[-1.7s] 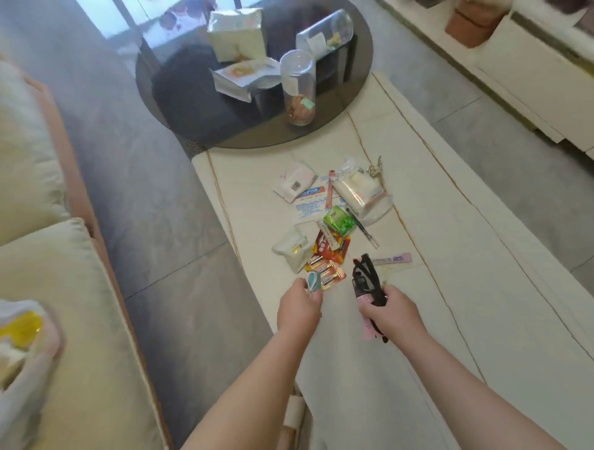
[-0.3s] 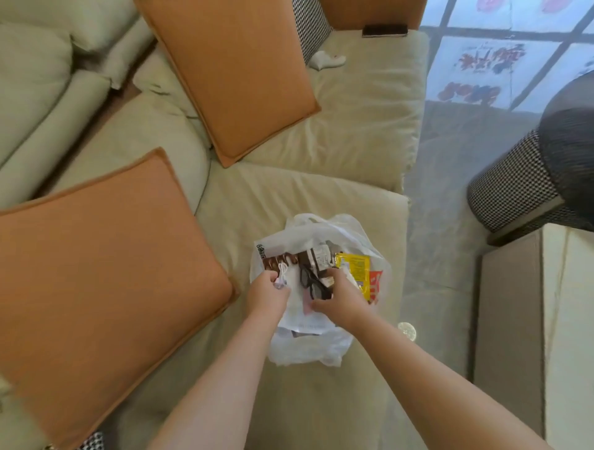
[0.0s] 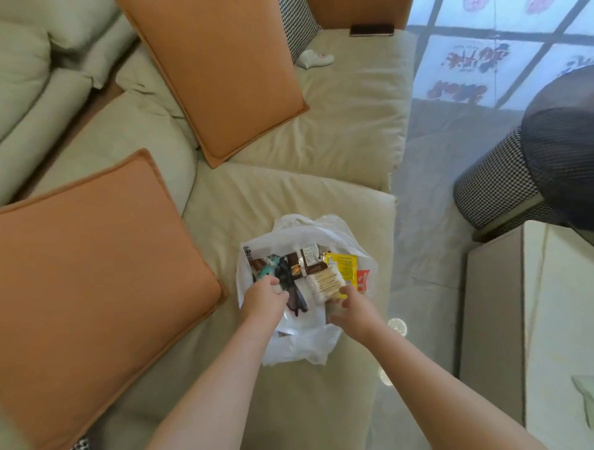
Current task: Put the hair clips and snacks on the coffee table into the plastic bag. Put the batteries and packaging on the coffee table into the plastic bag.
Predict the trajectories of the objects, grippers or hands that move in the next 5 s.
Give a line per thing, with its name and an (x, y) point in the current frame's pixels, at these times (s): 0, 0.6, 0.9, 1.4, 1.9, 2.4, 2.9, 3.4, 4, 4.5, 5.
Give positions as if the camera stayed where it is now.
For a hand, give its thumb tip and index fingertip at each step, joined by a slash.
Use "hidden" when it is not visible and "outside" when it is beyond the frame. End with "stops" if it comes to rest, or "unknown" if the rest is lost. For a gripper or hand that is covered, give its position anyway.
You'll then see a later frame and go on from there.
left hand: (282, 290)/(276, 278) (476, 360)/(456, 352) outside/(568, 415) outside outside outside outside outside outside/(591, 374) outside outside
right hand: (332, 317)/(338, 293) (525, 380)/(519, 366) outside outside outside outside outside outside outside outside outside

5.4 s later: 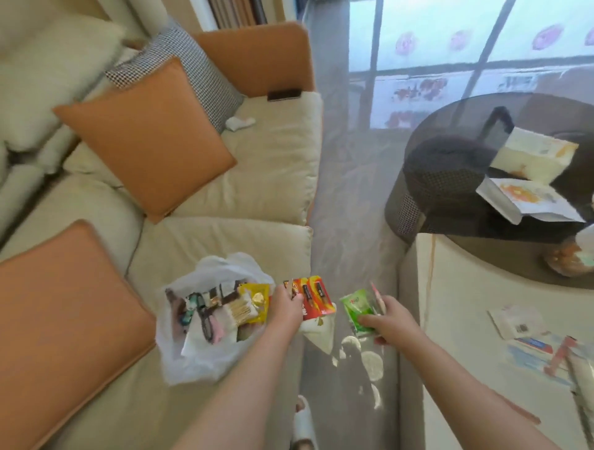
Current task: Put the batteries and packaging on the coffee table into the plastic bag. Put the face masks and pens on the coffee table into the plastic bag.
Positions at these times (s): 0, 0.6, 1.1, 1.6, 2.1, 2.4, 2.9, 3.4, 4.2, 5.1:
red and yellow battery pack: (310, 297) (191, 316) (205, 324) stops
red and yellow battery pack: (510, 438) (510, 438) (510, 438) (510, 438) (510, 438) (510, 438) (509, 436) (501, 431) (576, 371) (561, 371)
pale green packet: (319, 332) (180, 338) stops
bright green packet: (359, 311) (216, 297) (215, 303) stops
pink and lilac stick packet: (378, 298) (218, 289) (197, 309) stops
pink pen: (516, 408) (516, 408) (516, 408) (516, 408) (516, 408) (516, 408) (509, 405) (513, 407) (521, 332) (516, 330)
pale pink tissue pack: (516, 323) (516, 323) (516, 323) (516, 323) (516, 323) (516, 323) (516, 323) (516, 323) (527, 315) (514, 324)
clear pack with cream contents: (585, 380) (585, 380) (585, 380) (585, 380) (585, 380) (585, 380) (585, 380) (585, 380) (593, 357) (572, 357)
left hand: (297, 295)/(292, 293) (179, 310)/(172, 305) (188, 322)/(189, 313) (237, 309)/(235, 308) (405, 328)/(392, 339) (477, 364)/(456, 369) (507, 399)/(499, 387) (506, 387)/(505, 388) (517, 322)/(515, 322) (522, 329)/(523, 330)
right hand: (359, 321)/(369, 311) (196, 310)/(218, 285) (229, 316)/(242, 301) (289, 318)/(299, 297) (427, 348)/(434, 339) (512, 411)/(511, 407) (521, 446)/outside (508, 429)/(533, 437) (581, 368)/outside (561, 369)/outside

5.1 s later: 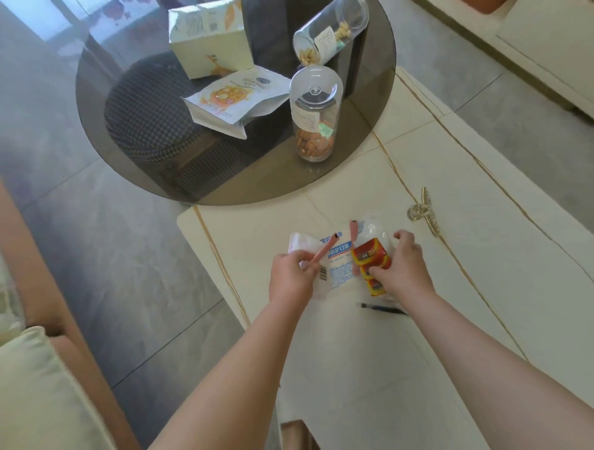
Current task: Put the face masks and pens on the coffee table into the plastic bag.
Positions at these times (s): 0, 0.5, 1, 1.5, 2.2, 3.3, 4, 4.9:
red and yellow battery pack: (373, 266) (347, 290) (179, 361) outside outside outside stops
pink pen: (322, 252) (269, 280) (74, 400) outside outside hidden hidden hidden
pale pink tissue pack: (308, 260) (260, 303) (68, 438) outside outside outside stops
clear pack with cream contents: (375, 239) (358, 270) (202, 364) outside outside outside outside outside
left hand: (316, 262)/(319, 259) (253, 296)/(260, 283) (22, 414)/outside outside outside outside outside outside
right hand: (369, 270)/(394, 238) (337, 301)/(361, 249) (138, 401)/(170, 324) outside outside outside outside outside

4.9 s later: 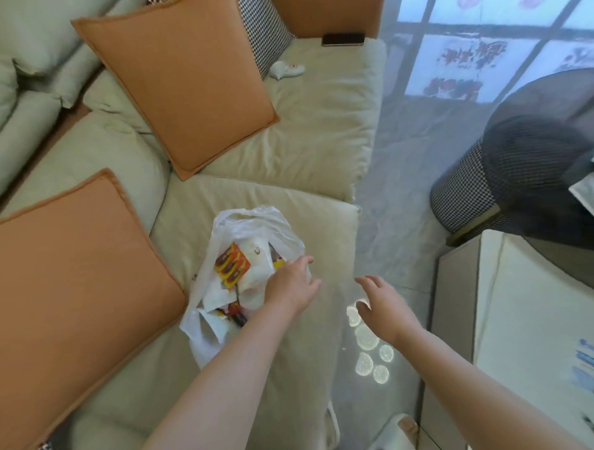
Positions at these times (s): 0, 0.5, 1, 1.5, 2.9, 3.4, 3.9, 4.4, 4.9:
face mask packet: (584, 366) (584, 366) (584, 366) (584, 366) (588, 387) outside (535, 338) (292, 313) (248, 318)
pink pen: outside outside outside outside outside outside (532, 296) (276, 285) (241, 291)
black pen: hidden outside outside outside outside outside (571, 320) (328, 273) (285, 268)
gold claw hair clip: outside outside outside outside outside outside (586, 335) (327, 288) (273, 276)
left hand: (318, 277)/(311, 257) (475, 353)/(459, 338) outside/(577, 413) outside outside outside outside/(577, 327) (291, 301)/(264, 297) (236, 297)/(225, 294)
right hand: (358, 298)/(356, 273) (522, 377)/(516, 355) outside outside outside outside outside/(589, 334) (321, 302)/(324, 289) (249, 285)/(266, 279)

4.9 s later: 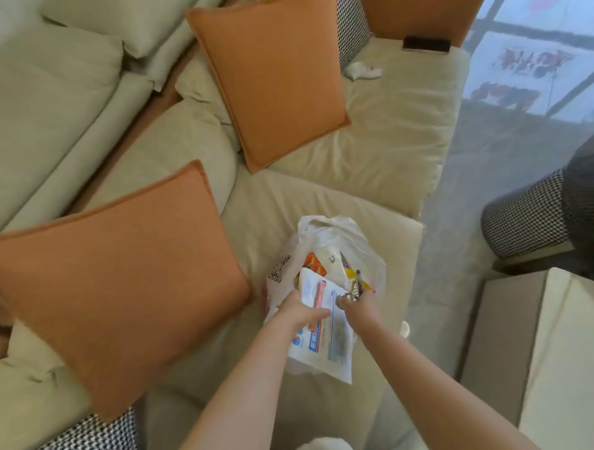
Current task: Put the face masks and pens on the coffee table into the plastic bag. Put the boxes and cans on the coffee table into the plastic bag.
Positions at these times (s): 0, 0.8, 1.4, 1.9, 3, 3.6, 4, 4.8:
face mask packet: (323, 325) (322, 298) (314, 294) stops
pink pen: (318, 299) (329, 277) (329, 277) (329, 277) hidden hidden hidden hidden
gold claw hair clip: (354, 290) (359, 310) stops
white oat cereal pouch: outside outside outside outside outside outside outside (355, 256)
clear can of brown snacks: outside outside outside outside outside outside outside (522, 294)
left hand: (331, 310)/(313, 304) (316, 315)/(297, 284) (474, 330)/(447, 317) outside outside outside outside (357, 275)/(356, 281)
right hand: (339, 299)/(351, 294) (353, 320)/(351, 321) (516, 337)/(505, 320) outside outside outside outside (489, 283)/(486, 223)

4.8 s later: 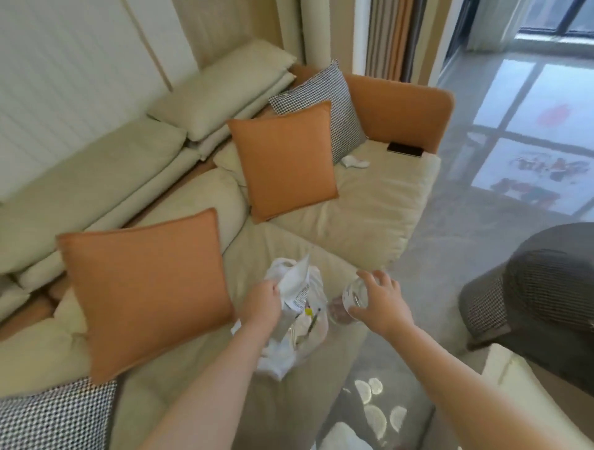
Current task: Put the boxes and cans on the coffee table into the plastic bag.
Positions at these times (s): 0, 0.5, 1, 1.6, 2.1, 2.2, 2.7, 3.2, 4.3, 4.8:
white plastic bag: (292, 323) (292, 323) (292, 323) (292, 323) (281, 332) (281, 332) (272, 330) (265, 333) (277, 324) (283, 323)
white oat cereal pouch: (290, 283) (230, 287) (252, 294) (264, 303) (273, 308) (272, 308) (267, 311) (259, 287) (248, 283) (246, 285)
clear can of brown snacks: (347, 302) (260, 313) (270, 320) (252, 323) stops
left hand: (271, 284)/(274, 291) (219, 296)/(224, 300) (251, 310)/(253, 318) (262, 308)/(264, 312) (250, 317)/(248, 312) (250, 317)/(248, 313) (242, 301)/(241, 309) (226, 291)/(231, 292) (264, 289)/(245, 275) (246, 280)/(249, 279)
right hand: (350, 304)/(359, 267) (267, 310)/(286, 288) (280, 302)/(291, 298) (284, 296)/(283, 302) (303, 297)/(301, 298) (302, 298)/(300, 299) (301, 302)/(298, 303) (295, 283)/(291, 286) (297, 287)/(302, 283) (313, 300)/(316, 284)

